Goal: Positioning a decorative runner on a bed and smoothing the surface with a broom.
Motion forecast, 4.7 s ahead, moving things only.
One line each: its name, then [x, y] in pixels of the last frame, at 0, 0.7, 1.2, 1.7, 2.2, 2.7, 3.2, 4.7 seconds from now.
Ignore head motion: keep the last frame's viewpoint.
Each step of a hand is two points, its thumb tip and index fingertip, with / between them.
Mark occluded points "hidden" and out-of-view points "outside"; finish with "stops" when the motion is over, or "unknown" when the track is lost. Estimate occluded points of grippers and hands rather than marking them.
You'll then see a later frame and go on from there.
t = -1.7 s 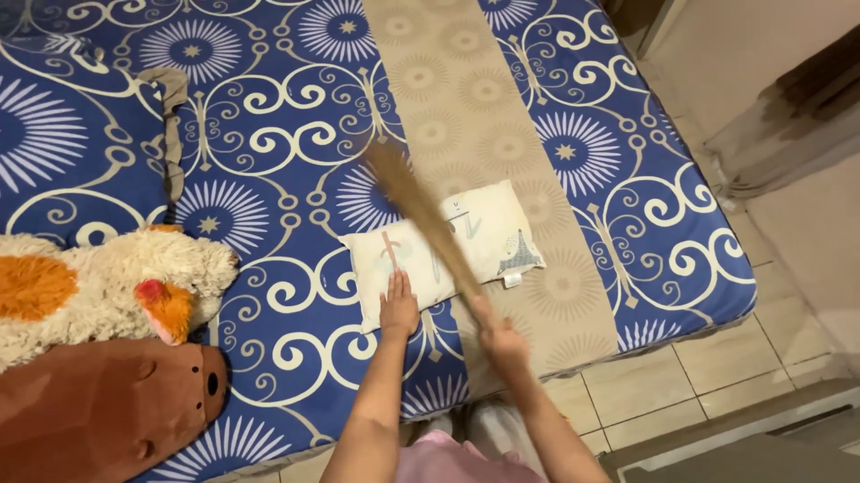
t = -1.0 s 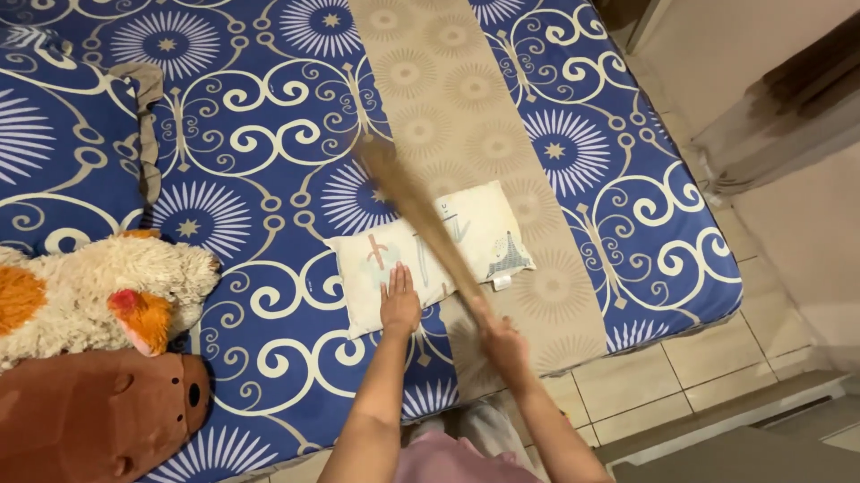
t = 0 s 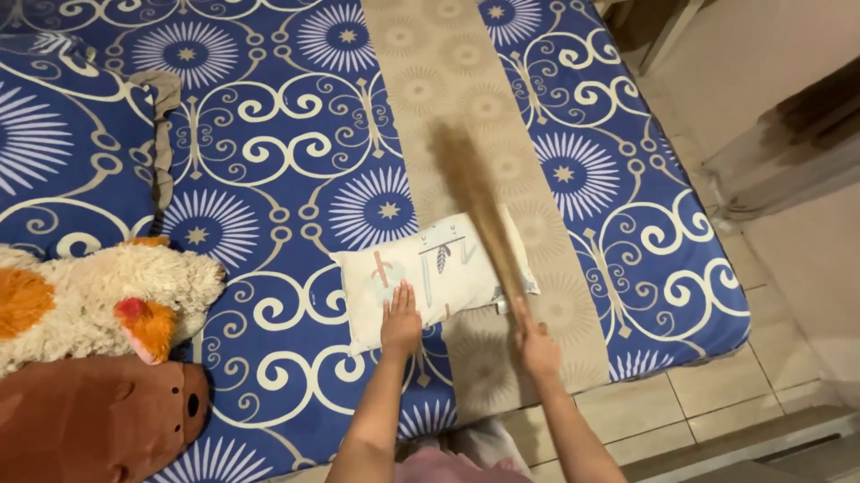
stick broom with pink band: [500, 252] [425, 169] [430, 168] [424, 165] [395, 254] [470, 288] [452, 303] [476, 333]
small white printed pillow: [433, 274] [430, 267] [439, 258] [428, 234] [438, 269] [437, 311] stops
left hand: [418, 312]/[411, 286] [394, 246]/[388, 226] [400, 233]/[397, 238] [403, 249]/[400, 252] [395, 276]/[382, 259] [409, 308]/[396, 307] [410, 324]/[396, 302] [395, 361]/[388, 333]
right hand: [518, 333]/[517, 299] [457, 235]/[452, 204] [464, 223]/[455, 194] [464, 243]/[456, 219] [439, 334]/[430, 304] [489, 376]/[490, 339] [481, 396]/[479, 357] [498, 428]/[499, 388]

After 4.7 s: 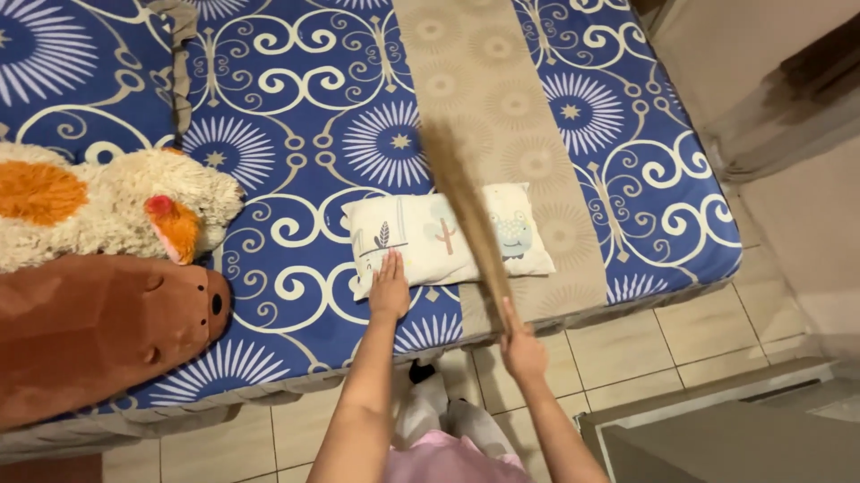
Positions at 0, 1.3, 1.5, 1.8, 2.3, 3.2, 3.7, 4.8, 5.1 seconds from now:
stick broom with pink band: [484, 248] [510, 235] [558, 238] [470, 204] [545, 212] [560, 129] [544, 141] [547, 148] [547, 148]
left hand: [404, 279]/[398, 254] [460, 251]/[454, 228] [460, 246]/[453, 219] [460, 238]/[451, 215] [461, 239]/[449, 216] [557, 173]/[540, 156] [541, 171]/[522, 156] [437, 209]/[420, 193] [416, 220]/[404, 203]
right hand: [502, 335]/[504, 298] [524, 315]/[523, 282] [555, 314]/[568, 281] [492, 280]/[488, 254] [538, 279]/[547, 248] [565, 174]/[570, 145] [550, 185]/[554, 155] [459, 218]/[463, 194] [443, 228]/[451, 204]

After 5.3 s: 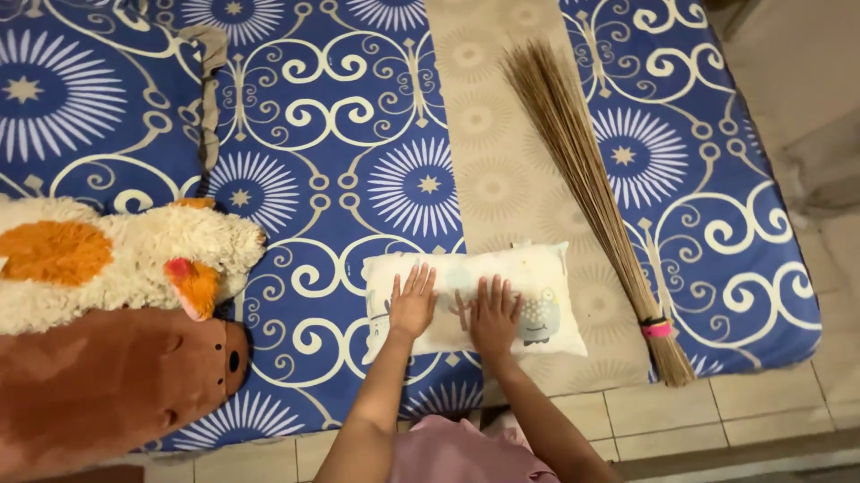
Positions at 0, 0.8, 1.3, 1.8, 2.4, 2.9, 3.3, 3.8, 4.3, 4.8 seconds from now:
small white printed pillow: [470, 302] [432, 272] [415, 271] [421, 267] [425, 269] [422, 267] [394, 244] [317, 208] [242, 135] [204, 98]
left hand: [438, 292]/[435, 268] [423, 287]/[424, 291] [408, 274]/[408, 264] [408, 256]/[396, 232] [416, 266]/[392, 244] [420, 267]/[393, 247] [386, 254]/[356, 234] [297, 217]/[268, 197] [217, 128]/[182, 108] [179, 84]/[141, 60]
right hand: [472, 299]/[481, 277] [460, 253]/[454, 240] [418, 264]/[424, 241] [411, 259]/[423, 237] [428, 267]/[446, 243] [437, 263]/[439, 238] [403, 247]/[404, 223] [320, 211]/[323, 188] [244, 130]/[249, 107] [204, 88]/[209, 68]

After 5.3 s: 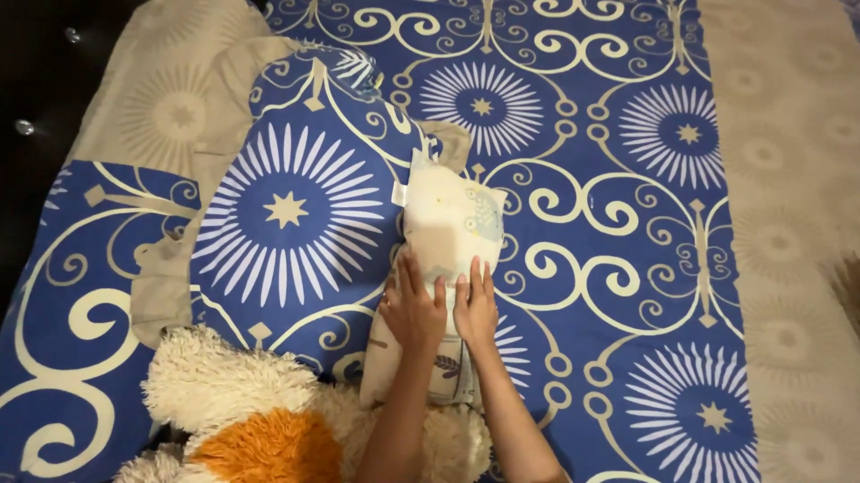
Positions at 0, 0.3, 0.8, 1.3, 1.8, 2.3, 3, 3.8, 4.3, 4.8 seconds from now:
stick broom with pink band: [849, 295] [849, 295] [849, 295] [849, 295] [849, 295] [849, 295] [849, 295] [849, 295] outside outside
left hand: [443, 276]/[409, 253] [437, 282]/[404, 268] [463, 339]/[454, 309] [533, 431]/[524, 399] outside outside outside outside outside outside
right hand: [462, 277]/[474, 258] [470, 282]/[487, 265] [474, 337]/[489, 305] [539, 435]/[549, 395] outside outside outside outside outside outside

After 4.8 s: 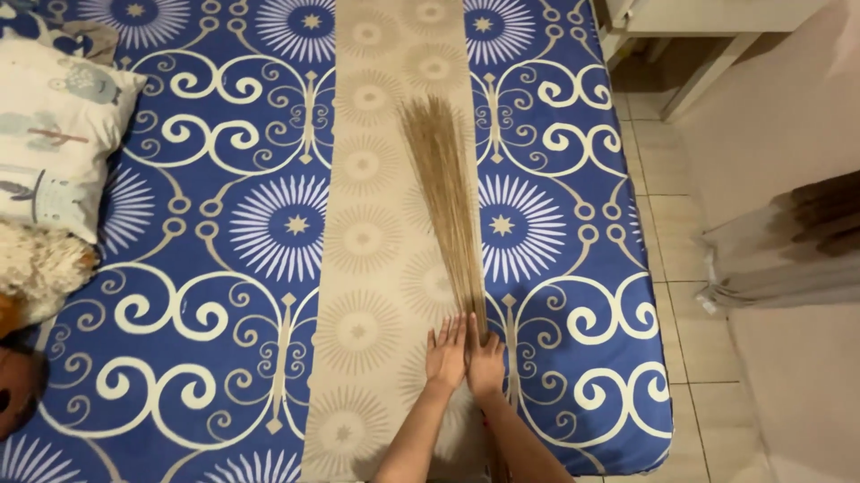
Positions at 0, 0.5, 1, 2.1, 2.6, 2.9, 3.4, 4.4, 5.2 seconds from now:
stick broom with pink band: [462, 268] [393, 284] [184, 362] [215, 356] [292, 333] [368, 328] [316, 338] [431, 328] [427, 332]
left hand: [463, 345]/[463, 314] [384, 357]/[388, 320] [193, 415]/[179, 391] [188, 404]/[175, 382] [283, 386]/[274, 359] [284, 389]/[272, 361] [324, 388]/[314, 358] [393, 378]/[384, 350] [422, 370]/[411, 349]
right hand: [480, 344]/[471, 314] [399, 368]/[406, 333] [188, 451]/[198, 409] [242, 436]/[222, 414] [307, 423]/[300, 395] [356, 430]/[378, 396] [330, 440]/[333, 408] [454, 430]/[455, 401] [452, 398]/[449, 373]

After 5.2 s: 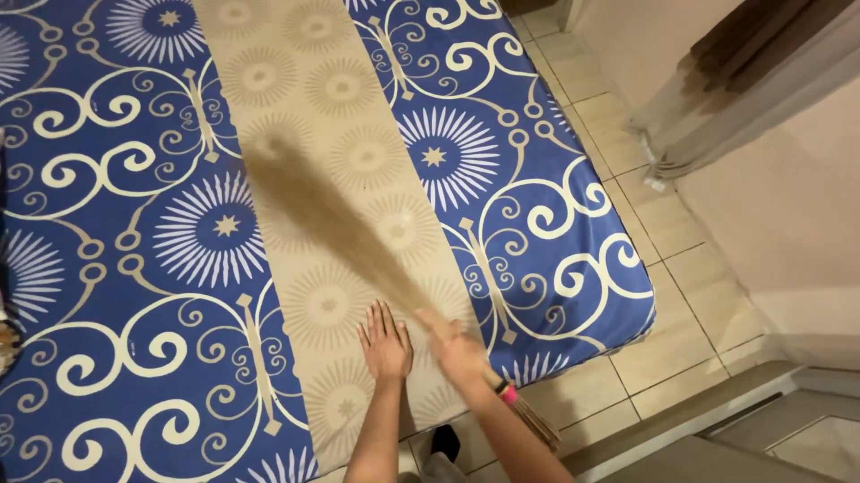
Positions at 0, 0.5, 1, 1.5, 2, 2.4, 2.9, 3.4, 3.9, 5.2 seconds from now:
stick broom with pink band: [394, 284] [574, 249] [359, 273] [397, 255] [258, 293] [299, 241] [279, 242] [102, 285] [361, 185] [310, 162]
left hand: [405, 327]/[388, 312] [404, 324]/[385, 302] [365, 325]/[346, 305] [303, 344]/[285, 323] [205, 367]/[180, 349] [182, 334]/[161, 317] [183, 333]/[159, 316] [184, 332]/[163, 316] [198, 321]/[170, 310] [328, 205]/[312, 193]
right hand: [439, 337]/[428, 314] [558, 313]/[571, 286] [405, 330]/[393, 304] [416, 328]/[421, 309] [306, 362]/[312, 340] [299, 306]/[315, 276] [293, 305]/[305, 276] [178, 322]/[146, 305] [355, 245]/[373, 219] [354, 212]/[339, 190]

